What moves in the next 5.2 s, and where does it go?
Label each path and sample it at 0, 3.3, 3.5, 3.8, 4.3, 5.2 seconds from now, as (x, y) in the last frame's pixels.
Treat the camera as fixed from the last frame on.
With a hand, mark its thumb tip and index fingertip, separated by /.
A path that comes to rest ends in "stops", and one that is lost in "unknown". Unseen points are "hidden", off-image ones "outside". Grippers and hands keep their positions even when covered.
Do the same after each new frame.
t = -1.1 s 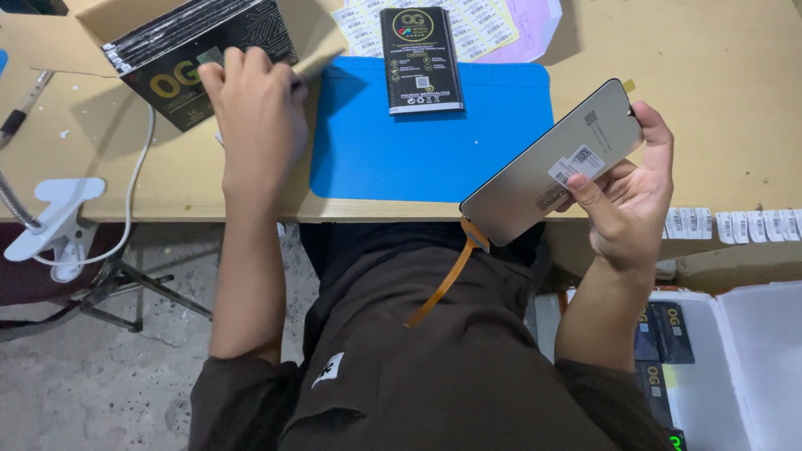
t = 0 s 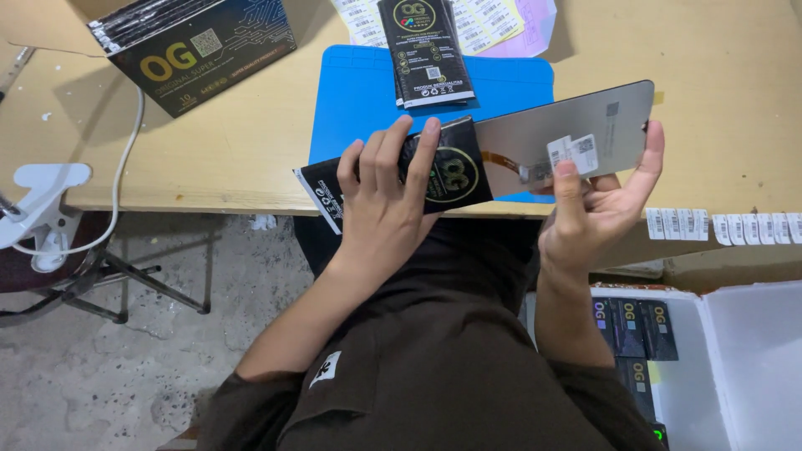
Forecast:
black OG bubble sleeve: (425, 48) (425, 48) (425, 48) (428, 47) (415, 49) (429, 171)
right hand: (566, 161)/(655, 133) (517, 169)/(511, 170) (511, 171)/(506, 172) (507, 175)/(502, 175) (527, 165)/(525, 150) (537, 192)/(518, 163)

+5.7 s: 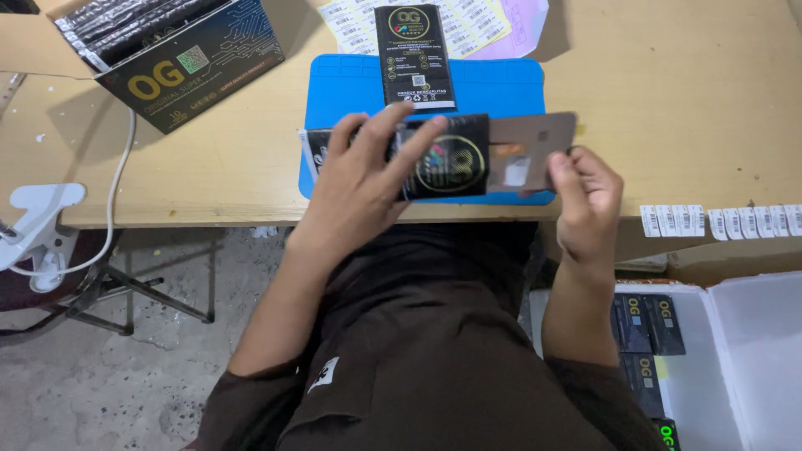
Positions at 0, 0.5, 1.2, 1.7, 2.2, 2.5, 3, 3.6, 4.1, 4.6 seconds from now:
black OG bubble sleeve: (396, 158) (340, 80) (340, 89) stops
phone screen with orange flex cable: (508, 153) (524, 161) (454, 140) (476, 120) (470, 129) (471, 127) (496, 120) (507, 103) (500, 106) (488, 112)
left hand: (403, 174)/(434, 122) (388, 121)/(359, 83) (426, 178)/(433, 164) (460, 207)/(470, 201) (447, 209)/(479, 210) (473, 212)/(472, 212) (448, 217)/(459, 214) (469, 284)/(482, 261) (493, 287)/(502, 248) (485, 181)/(504, 173)
right hand: (556, 158)/(554, 185) (607, 147)/(592, 180) (465, 205)/(472, 210) (478, 173)/(477, 164) (481, 179)/(476, 147) (475, 182)/(478, 147) (489, 178)/(514, 128) (512, 149)/(530, 106) (507, 153)/(521, 110) (506, 158)/(509, 114)

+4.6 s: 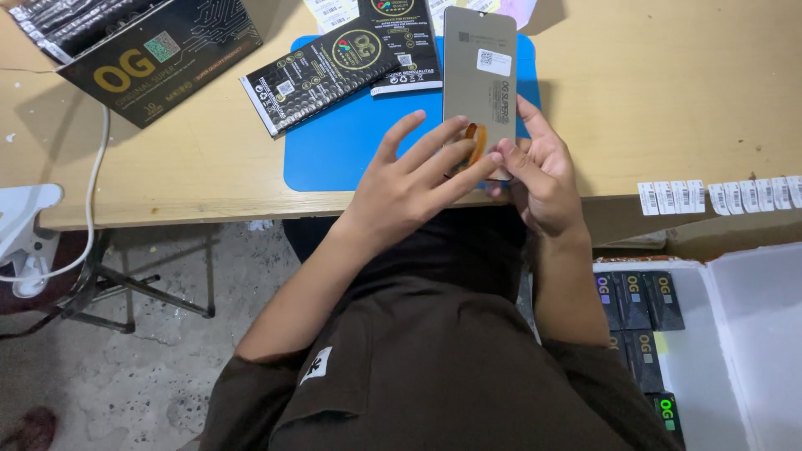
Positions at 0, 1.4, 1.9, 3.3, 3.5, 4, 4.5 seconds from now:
phone screen with orange flex cable: (480, 94) (418, 104) (457, 117) (434, 106) (431, 109) stops
left hand: (479, 167)/(498, 158) (347, 113)/(350, 111) (414, 165)/(414, 140) (392, 176)/(384, 140) (394, 182)/(387, 142) (380, 182)/(376, 144) (381, 180)/(376, 142)
right hand: (500, 142)/(503, 95) (500, 130)/(500, 123) (537, 104)/(543, 107) (527, 177)/(536, 172) (530, 164)/(537, 162) (518, 195)/(529, 191) (522, 177)/(531, 171)

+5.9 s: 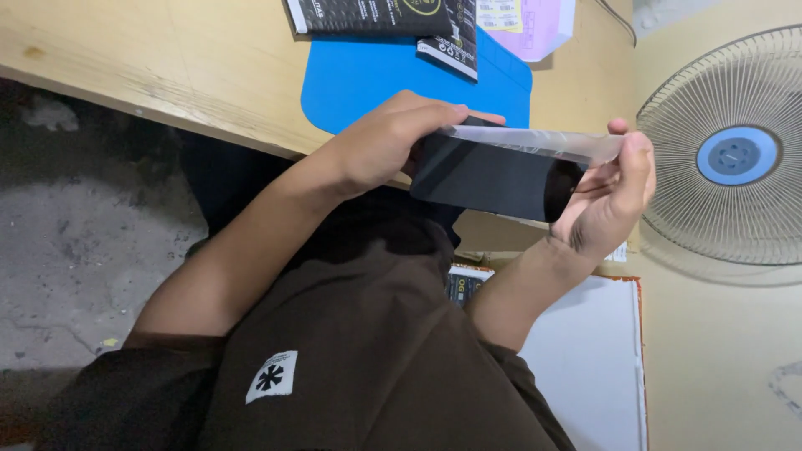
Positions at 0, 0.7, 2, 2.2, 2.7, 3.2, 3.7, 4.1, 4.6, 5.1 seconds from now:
phone screen with orange flex cable: (497, 175) (539, 194) (473, 149) (476, 147) (470, 166) (495, 244) (457, 177) (423, 144) (462, 169) (444, 174)
small white barcode sticker: (612, 244) (612, 244) (612, 244) (612, 244) (612, 244) (612, 244) (586, 252) (573, 255) (533, 236) (462, 201)
left hand: (472, 108)/(479, 163) (490, 150)/(524, 157) (392, 145)/(425, 121) (408, 154)/(435, 128) (396, 154)/(420, 152) (428, 222)/(455, 229) (410, 196)/(427, 205) (389, 163)/(411, 167) (427, 194)/(445, 168) (408, 194)/(431, 193)
right hand: (638, 145)/(622, 141) (685, 152)/(663, 156) (400, 243)/(409, 196) (445, 208)/(465, 156) (558, 201)/(558, 142) (563, 251)/(551, 228) (576, 226)/(585, 193) (560, 264)/(576, 250) unknown

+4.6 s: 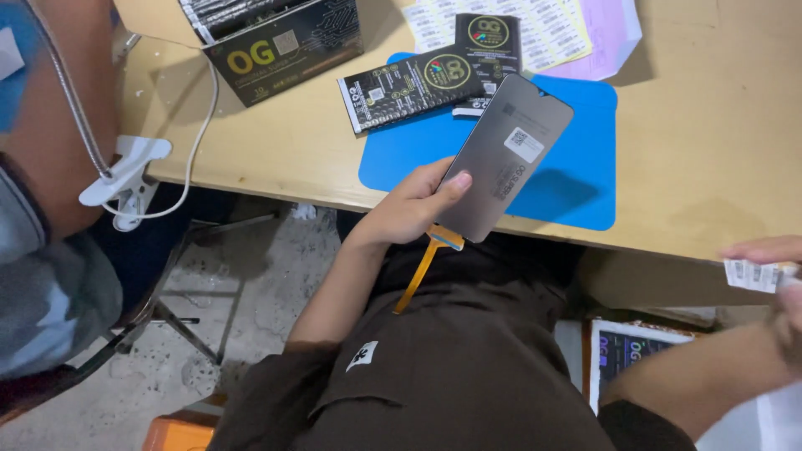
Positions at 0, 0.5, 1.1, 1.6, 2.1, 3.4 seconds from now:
black OG bubble sleeve: (411, 89) (411, 89) (411, 89) (411, 89) (411, 89) (437, 139)
phone screen with orange flex cable: (501, 158) (480, 162) (486, 155) (495, 176) (510, 186) (611, 110)
small white barcode sticker: (607, 211) (496, 177) (491, 159) (498, 184) (513, 193) (645, 126)
left hand: (467, 179)/(494, 163) (451, 182)/(475, 180) (453, 189)/(477, 165) (453, 196)/(474, 200) (458, 197)/(475, 208) (467, 185)/(462, 92)

